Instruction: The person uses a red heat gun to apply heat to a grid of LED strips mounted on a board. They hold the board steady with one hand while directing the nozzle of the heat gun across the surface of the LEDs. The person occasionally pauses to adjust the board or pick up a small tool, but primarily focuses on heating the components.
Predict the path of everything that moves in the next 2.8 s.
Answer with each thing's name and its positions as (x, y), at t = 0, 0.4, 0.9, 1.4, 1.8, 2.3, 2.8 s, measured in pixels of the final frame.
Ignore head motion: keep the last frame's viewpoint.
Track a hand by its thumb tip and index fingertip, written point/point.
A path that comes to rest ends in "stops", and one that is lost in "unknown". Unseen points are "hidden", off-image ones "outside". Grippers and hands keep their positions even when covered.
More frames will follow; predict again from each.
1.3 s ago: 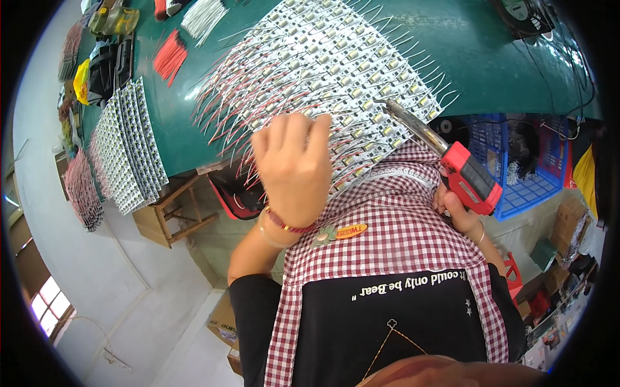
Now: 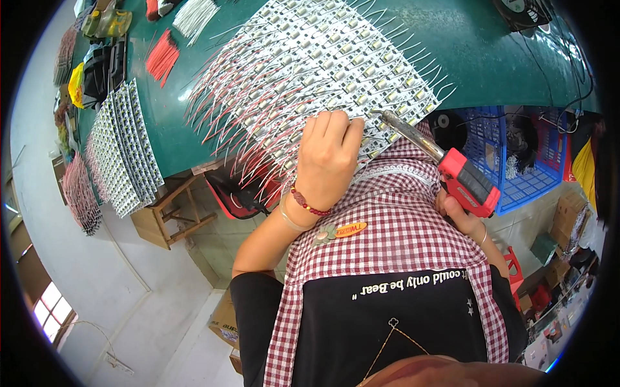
red soldering gun: (458, 171) (464, 175) (463, 184) (458, 186) stops
left hand: (347, 134)/(360, 121) (345, 149)/(361, 140) (319, 146)/(334, 136) (359, 146)/(370, 135) stops
right hand: (440, 201)/(437, 199) (445, 204)/(443, 205) (444, 211)/(443, 213) (439, 215)/(439, 210) stops

